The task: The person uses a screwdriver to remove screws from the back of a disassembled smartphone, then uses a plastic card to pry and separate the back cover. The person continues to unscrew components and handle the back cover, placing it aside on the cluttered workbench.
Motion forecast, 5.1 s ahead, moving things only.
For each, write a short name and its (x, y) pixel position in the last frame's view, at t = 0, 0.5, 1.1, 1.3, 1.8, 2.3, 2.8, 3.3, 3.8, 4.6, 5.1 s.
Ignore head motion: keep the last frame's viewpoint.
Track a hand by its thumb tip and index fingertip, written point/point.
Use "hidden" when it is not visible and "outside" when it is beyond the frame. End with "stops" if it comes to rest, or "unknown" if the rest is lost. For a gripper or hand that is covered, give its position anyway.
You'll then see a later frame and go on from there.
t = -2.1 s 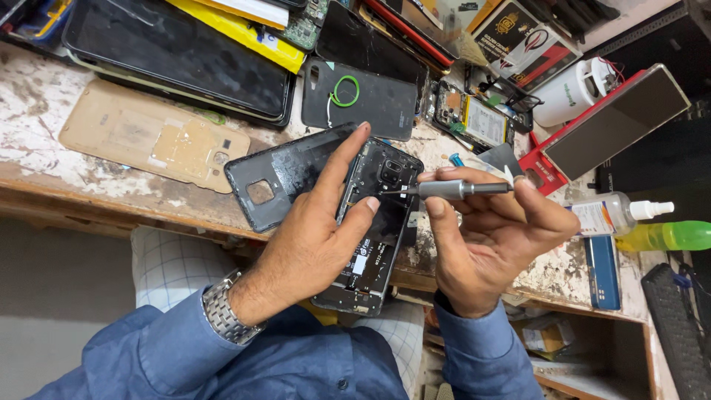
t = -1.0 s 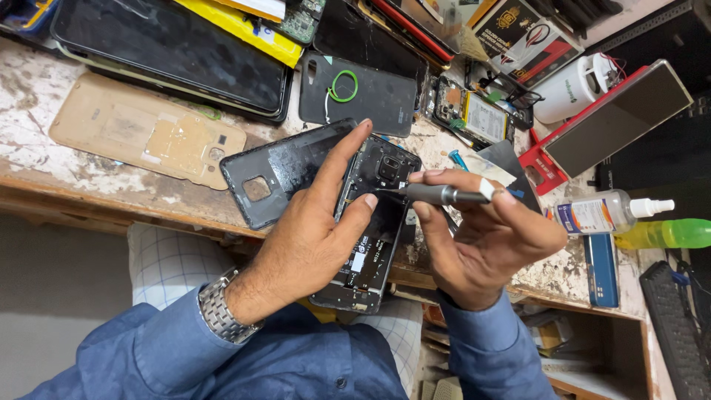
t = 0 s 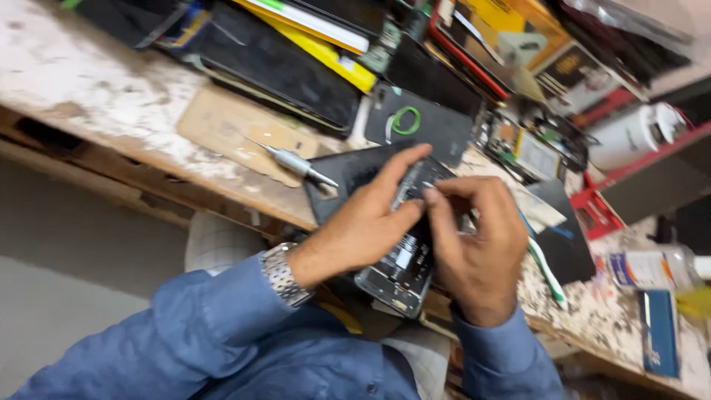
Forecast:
black smartphone with exposed internals: (409, 242) (412, 225) (408, 252) (412, 254) (412, 252) (409, 250) (402, 243) (430, 247) (426, 244) (425, 245) (421, 250)
silver precision screwdriver: (293, 163) (285, 175) (275, 188) (273, 186) (272, 183) (281, 172) (531, 152) (514, 239) (499, 241) (493, 241) (493, 245)
left hand: (420, 203)/(428, 141) (428, 217)/(435, 141) (431, 211)/(441, 151) (433, 215)/(451, 168) (431, 224)/(444, 213) (429, 224)/(440, 182) (405, 226)/(407, 143) (442, 228)/(443, 148) (435, 228)/(436, 155) (433, 229)/(434, 157) (438, 220)/(435, 188)
right hand: (435, 195)/(444, 189) (232, 195)/(237, 174) (255, 159)/(254, 144) (259, 159)/(255, 145) (278, 165)/(263, 165) (283, 191)/(270, 169) (517, 167)/(594, 105) (503, 250)/(549, 242) (492, 252)/(534, 242) (486, 251)/(524, 244) (486, 256)/(526, 247)

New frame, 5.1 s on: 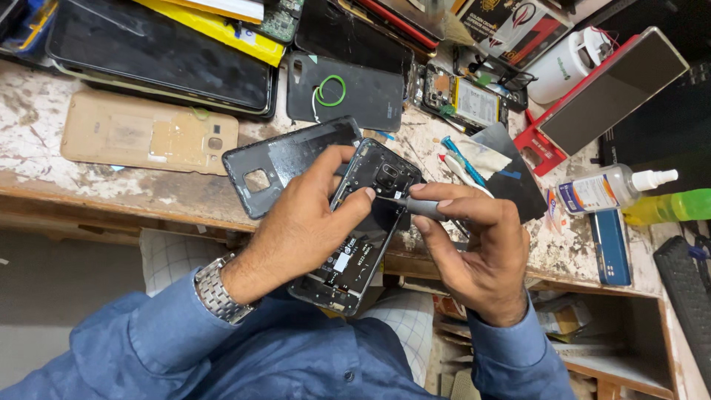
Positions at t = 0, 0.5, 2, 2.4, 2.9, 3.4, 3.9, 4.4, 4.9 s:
black smartphone with exposed internals: (357, 228) (360, 221) (362, 223) (363, 222) (363, 222) (363, 220) (364, 221) (362, 222) (351, 214)
silver precision screwdriver: (425, 208) (424, 207) (415, 202) (415, 199) (420, 200) (412, 201) (418, 196) (422, 196) (501, 177)
left hand: (367, 194)/(361, 160) (363, 191)/(361, 160) (363, 202)/(357, 158) (365, 202)/(357, 160) (364, 205)/(354, 160) (367, 202)/(357, 157) (364, 202)/(357, 157) (360, 206)/(354, 161) (344, 192)/(321, 113)
right hand: (419, 221)/(451, 204) (417, 222)/(447, 205) (404, 220)/(435, 206) (403, 211)/(429, 192) (413, 205)/(419, 165) (418, 237)/(419, 208) (416, 207)/(420, 185) (409, 202)/(422, 174) (498, 184)/(534, 175)

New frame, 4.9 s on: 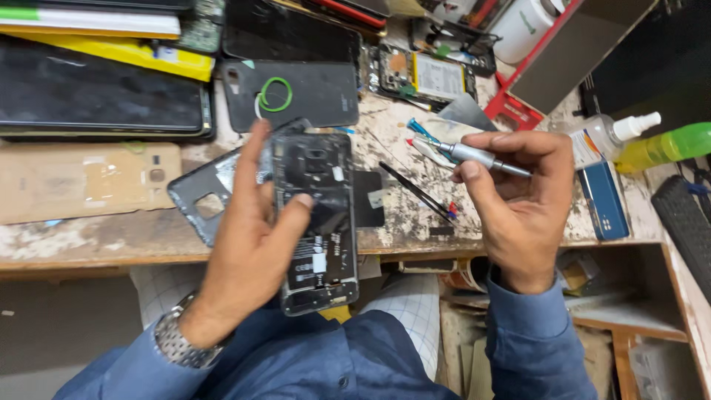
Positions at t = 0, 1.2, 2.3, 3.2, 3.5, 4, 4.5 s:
silver precision screwdriver: (471, 156) (447, 192) (400, 208) (424, 187) (416, 185) (404, 174) (404, 171)
left hand: (304, 201)/(266, 122) (297, 198)/(310, 178) (328, 200)/(330, 190) (331, 204)/(339, 173) (333, 208)/(343, 176) (332, 209)/(342, 180) (327, 205)/(337, 176)
right hand: (469, 163)/(506, 148) (441, 192)/(463, 178) (400, 218)/(433, 200) (422, 199)/(456, 185) (414, 195)/(443, 182) (405, 182)/(415, 149) (406, 180)/(409, 143)

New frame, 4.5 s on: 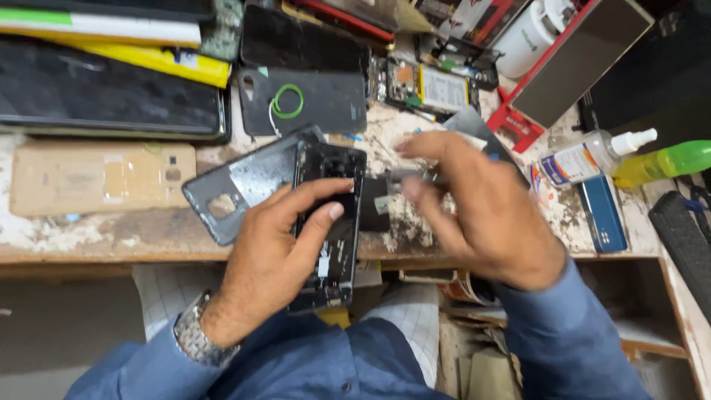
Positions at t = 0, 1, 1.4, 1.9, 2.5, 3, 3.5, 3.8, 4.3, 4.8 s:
silver precision screwdriver: (409, 176) (407, 163) (408, 161) (472, 167) (458, 202) (410, 209) (410, 208) (409, 210) (423, 212) (423, 177)
left hand: (335, 209)/(344, 181) (327, 209)/(336, 182) (328, 209)/(335, 183) (326, 207)/(333, 180) (333, 211)/(338, 188) (340, 216)/(349, 192) (339, 217)/(345, 204) (339, 215)/(343, 203) (336, 213)/(341, 192) (338, 224)/(342, 191)
right hand: (411, 185)/(414, 149) (399, 160)/(409, 123) (393, 162)/(408, 130) (464, 167)/(493, 147) (450, 204)/(476, 189) (423, 206)/(448, 187) (423, 204)/(448, 185) (418, 208)/(449, 191) (418, 221)/(458, 204) (420, 186)/(450, 160)

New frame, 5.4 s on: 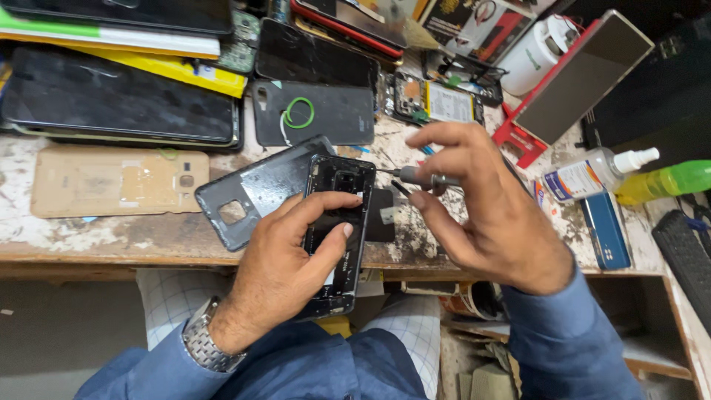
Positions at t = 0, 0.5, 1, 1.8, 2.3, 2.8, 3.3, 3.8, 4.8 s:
black smartphone with exposed internals: (333, 237) (330, 233) (326, 234) (323, 234) (322, 233) (318, 227) (317, 228) (331, 229) (327, 226)
silver precision screwdriver: (417, 176) (433, 155) (417, 158) (405, 158) (411, 158) (473, 179) (449, 227) (419, 225) (408, 232)
left hand: (346, 230)/(353, 199) (343, 226)/(348, 198) (337, 225)/(339, 197) (336, 226)/(336, 197) (337, 224)/(336, 197) (332, 220)/(333, 195) (332, 220)/(333, 197) (353, 228)/(354, 195) (340, 220)/(343, 211)
right hand: (419, 200)/(435, 170) (418, 154)/(432, 131) (408, 159)/(417, 130) (395, 150)/(412, 126) (405, 164)/(412, 131) (465, 182)/(495, 168) (445, 231)/(468, 219) (417, 233)/(447, 217) (402, 242)/(434, 231)

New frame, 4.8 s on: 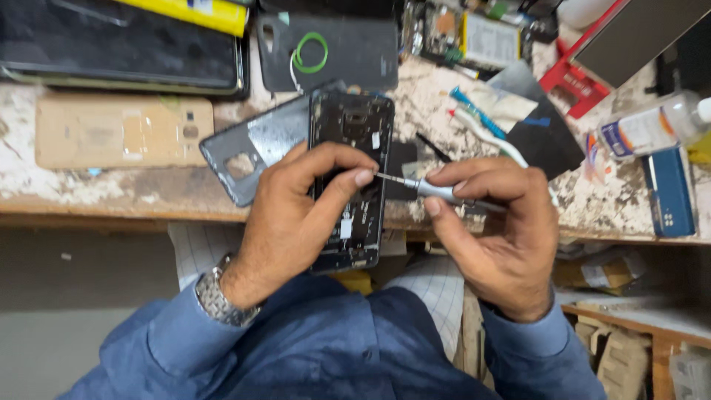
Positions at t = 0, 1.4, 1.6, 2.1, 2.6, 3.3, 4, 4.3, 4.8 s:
black smartphone with exposed internals: (348, 181) (348, 185) (348, 184) (356, 167) (355, 172) (352, 172) (354, 181) stops
silver precision screwdriver: (439, 192) (439, 194) (443, 189) (476, 161) (378, 130) (336, 124) (362, 111) (367, 110) (371, 112)
left hand: (362, 175)/(366, 165) (363, 177)/(367, 165) (363, 177)/(366, 163) (362, 196)/(361, 190) (356, 197)/(359, 192) (357, 199)/(355, 191) (354, 198)/(355, 193) stops
right hand: (431, 203)/(470, 192) (433, 207)/(466, 200) (438, 202)/(474, 193) (475, 176)/(524, 161) (388, 147)/(414, 113) (356, 151)/(333, 133) (367, 130)/(391, 113) (372, 129)/(394, 114) (375, 128)/(398, 116)

